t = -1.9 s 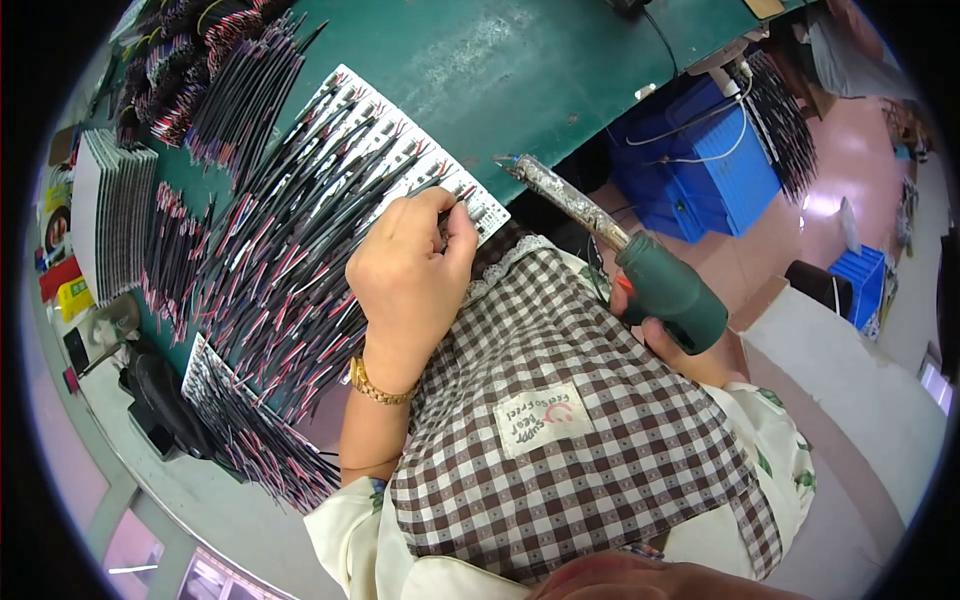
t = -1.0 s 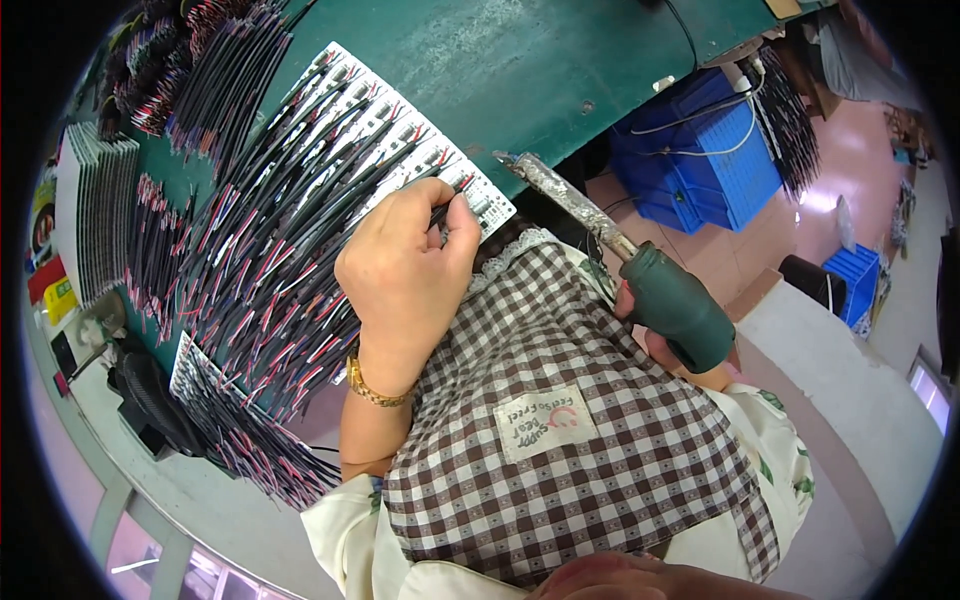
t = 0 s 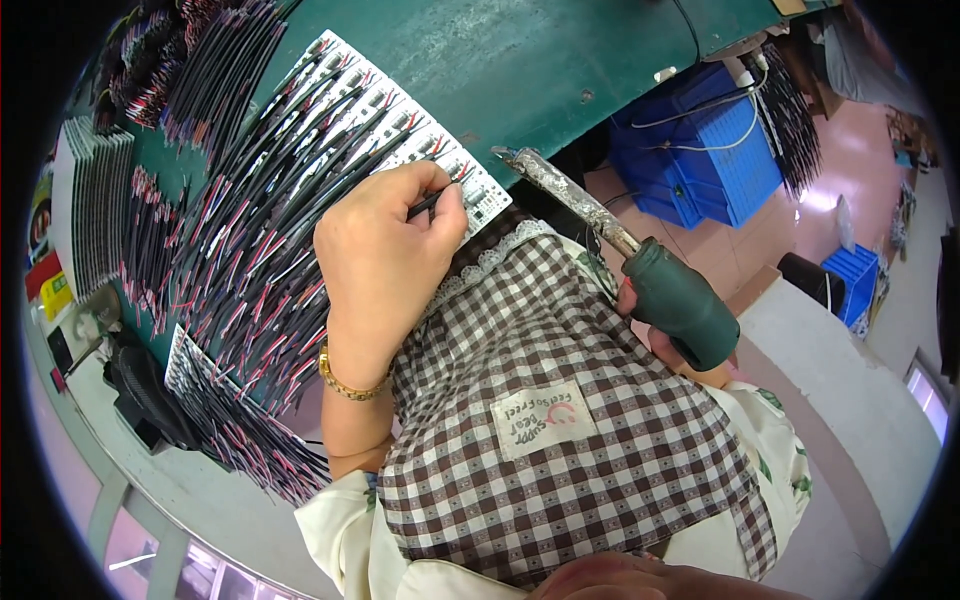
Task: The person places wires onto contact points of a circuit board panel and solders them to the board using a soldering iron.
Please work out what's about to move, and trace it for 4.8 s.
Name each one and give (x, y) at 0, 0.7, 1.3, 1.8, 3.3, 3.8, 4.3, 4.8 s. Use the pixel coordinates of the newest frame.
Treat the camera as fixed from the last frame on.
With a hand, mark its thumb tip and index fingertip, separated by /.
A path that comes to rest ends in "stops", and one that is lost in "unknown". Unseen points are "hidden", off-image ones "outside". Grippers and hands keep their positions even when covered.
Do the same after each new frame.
green soldering gun: (642, 258) (638, 266) (678, 258) (682, 246) (652, 239) (637, 258) (634, 259) (658, 262)
black wire with red leads: hidden hidden hidden hidden (450, 241) (460, 228) (469, 217) (468, 219)
left hand: (446, 191)/(435, 184) (455, 191)/(450, 187) (462, 187)/(458, 185) (338, 199)/(326, 167) (454, 218)/(459, 213) (475, 202)/(474, 204) stops
right hand: (634, 340)/(633, 274) (633, 334)/(630, 283) (666, 327)/(638, 300) (670, 356)/(648, 298) (646, 309)/(639, 290) (639, 325)/(640, 305) (637, 324)/(637, 296) (649, 331)/(640, 289)

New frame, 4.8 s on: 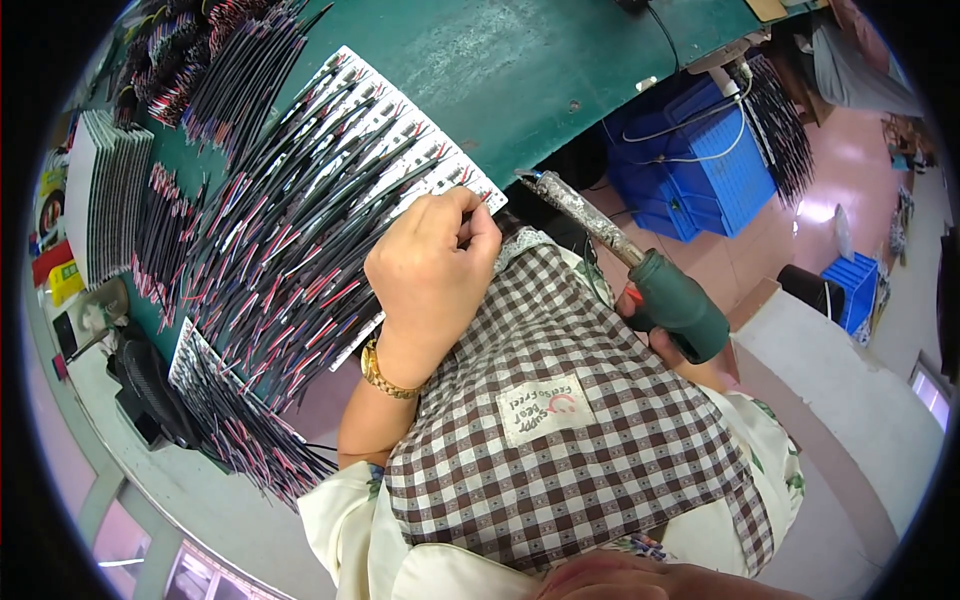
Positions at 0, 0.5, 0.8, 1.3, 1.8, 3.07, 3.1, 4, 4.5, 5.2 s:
green soldering gun: (648, 268) (629, 273) (646, 274) (636, 278) (641, 281) (683, 77) (676, 70) (694, 68) (697, 49) outside
circuit board panel with soldered wires: (345, 199) (345, 199) (345, 199) (345, 199) (345, 199) (48, 347) hidden (245, 378) (253, 399) (254, 431)
left hand: (470, 207)/(470, 209) (479, 212)/(474, 216) (480, 212)/(476, 213) (476, 217)/(471, 213) (471, 214)/(469, 206) (129, 486)/(109, 475) (110, 532)/(103, 521) (323, 374)/(277, 384) (361, 409)/(290, 403) (348, 432)/(292, 419)
right hand: (640, 335)/(631, 296) (637, 347)/(635, 302) (637, 337)/(630, 296) (632, 345)/(635, 304) (639, 339)/(631, 308) (703, 173)/(636, 109) (702, 164)/(630, 102) (726, 140)/(661, 112) (728, 127)/(672, 96) (670, 57)/(612, 48)

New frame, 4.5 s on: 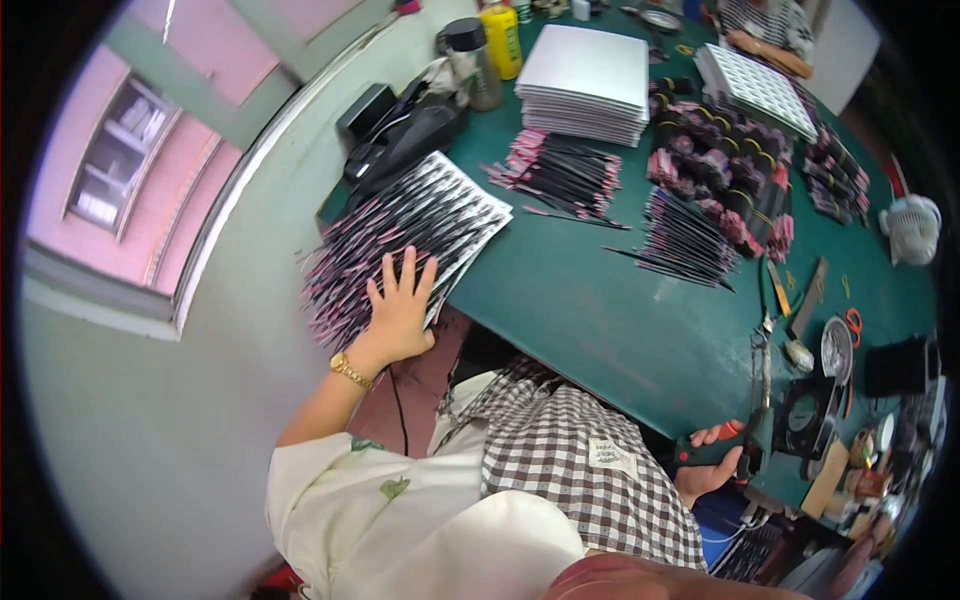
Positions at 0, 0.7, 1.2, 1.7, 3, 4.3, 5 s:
green soldering gun: (762, 412) (764, 377) (760, 386) (750, 391) (759, 457) hidden (744, 483)
circuit board panel with soldered wires: (432, 225) (428, 226) (464, 226) (434, 218) (407, 208) stops
white circuit board panel: (588, 66) (588, 66) (588, 66) (588, 66) (704, 127) (673, 274) (649, 351)
left hand: (427, 328)/(429, 261) (421, 320)/(442, 268) (436, 300)/(462, 270) (439, 319)/(432, 269) (574, 54)/(600, 62) (717, 132)/(705, 147) (719, 393)/(717, 382)
right hand: (741, 450)/(734, 421) (749, 409)/(737, 386) (742, 418)/(734, 396) (729, 417)/(724, 396) (729, 468)/(738, 442) unknown

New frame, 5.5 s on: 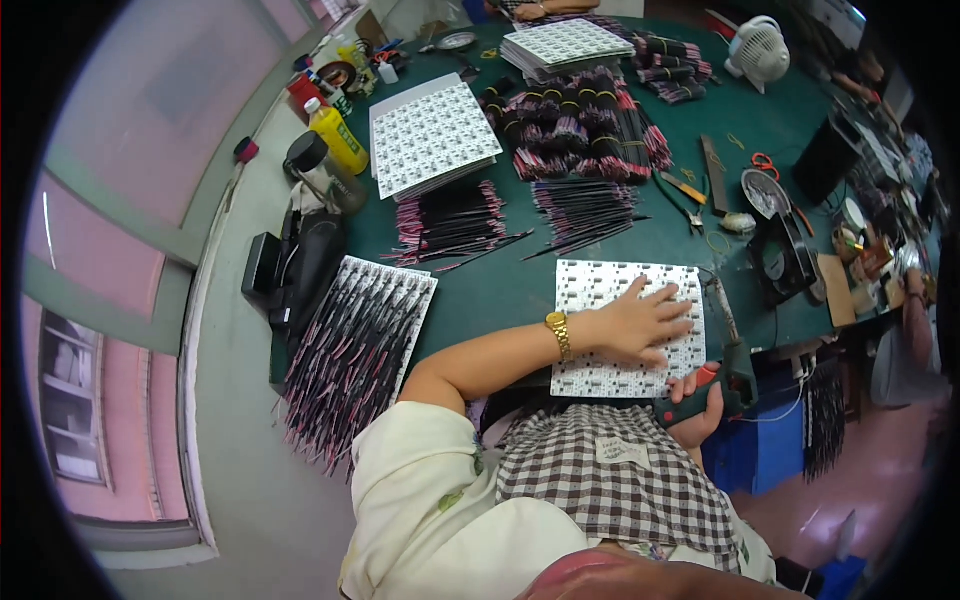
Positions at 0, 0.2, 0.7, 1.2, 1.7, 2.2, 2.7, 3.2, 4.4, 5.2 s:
green soldering gun: (735, 348) (732, 336) (739, 335) (756, 363) (760, 356) (774, 336) (760, 328) (768, 319) (629, 326) (648, 320)
white circuit board panel: (432, 138) (432, 138) (392, 97) (424, 129) stops
bunch of black wires: hidden hidden hidden hidden (613, 192) (593, 154) (517, 244) (528, 274) (535, 279) (533, 270)
left hand: (662, 367)/(686, 326) (564, 193)/(552, 129) (423, 108)/(430, 82) (569, 177)/(572, 160) (616, 205)/(607, 191) (598, 162)/(589, 152) (540, 238)/(537, 229) (529, 282)/(534, 266) (542, 284)/(542, 273) (548, 278)/(544, 269)
right hand: (718, 386)/(708, 365) (713, 373)/(704, 350) (719, 375)/(711, 351) (733, 381)/(727, 361) (733, 380)/(732, 361) (750, 366)/(746, 349) (743, 371)/(736, 348) (747, 367)/(739, 339) (628, 374)/(625, 357) (637, 360)/(637, 349)

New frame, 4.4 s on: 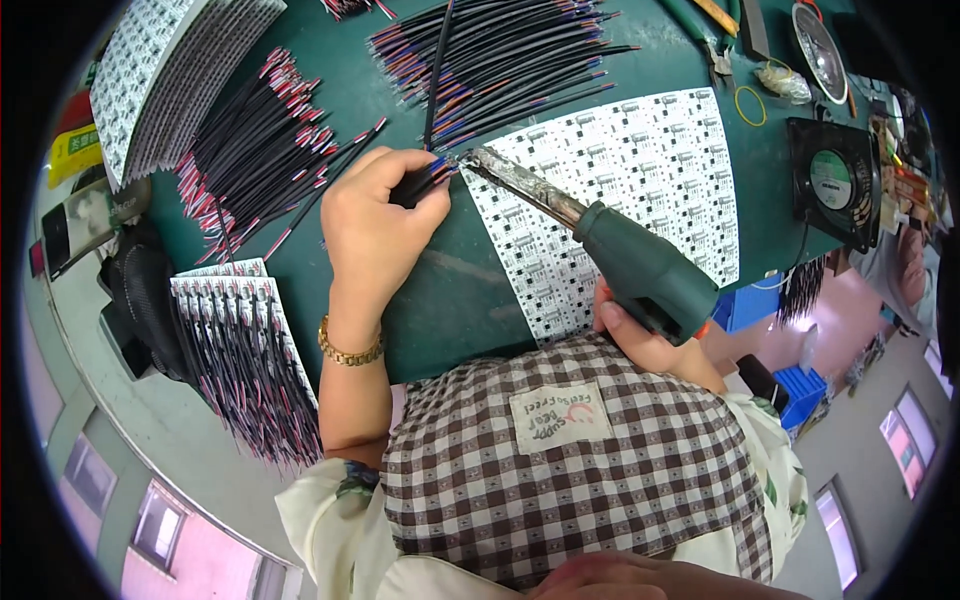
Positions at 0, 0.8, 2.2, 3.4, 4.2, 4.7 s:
green soldering gun: (594, 223) (629, 228) (680, 290) (578, 240) (615, 240) (589, 228)
bunch of black wires: (417, 181) (410, 169) (330, 193) (434, 159) (434, 125) (443, 128)
left hand: (433, 186)/(426, 166) (441, 176)/(429, 158) (364, 189)/(363, 165) (456, 169)/(441, 160) (456, 150)/(439, 149) (456, 153)/(445, 133)
right hand: (604, 309)/(596, 282) (622, 320)/(613, 265) (654, 370)/(643, 302) (581, 319)/(574, 311) (589, 325)/(588, 309) (587, 321)/(586, 270)

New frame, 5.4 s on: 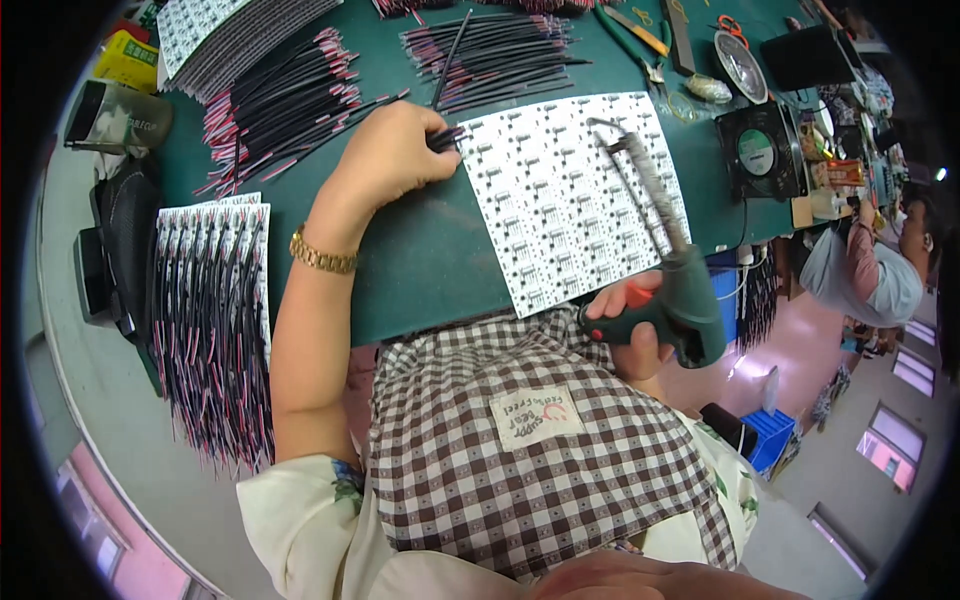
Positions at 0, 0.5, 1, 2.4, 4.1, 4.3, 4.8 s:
green soldering gun: (682, 259) (605, 259) (583, 254) (585, 259) (607, 255) (602, 243) (623, 270)
bunch of black wires: (441, 141) (408, 122) (428, 165) (443, 167) (388, 140) (333, 147) (331, 152)
left hand: (449, 161)/(441, 151) (432, 124)/(422, 116) (450, 175)/(439, 164) (456, 187)/(443, 174) (410, 138)/(417, 132) (351, 132)/(360, 119) (358, 128)/(375, 105)
right hand: (638, 333)/(632, 275) (583, 321)/(579, 280) (561, 322)/(559, 284) (569, 324)/(567, 293) (589, 304)/(578, 282) (586, 290)/(578, 266) (598, 323)/(585, 296)

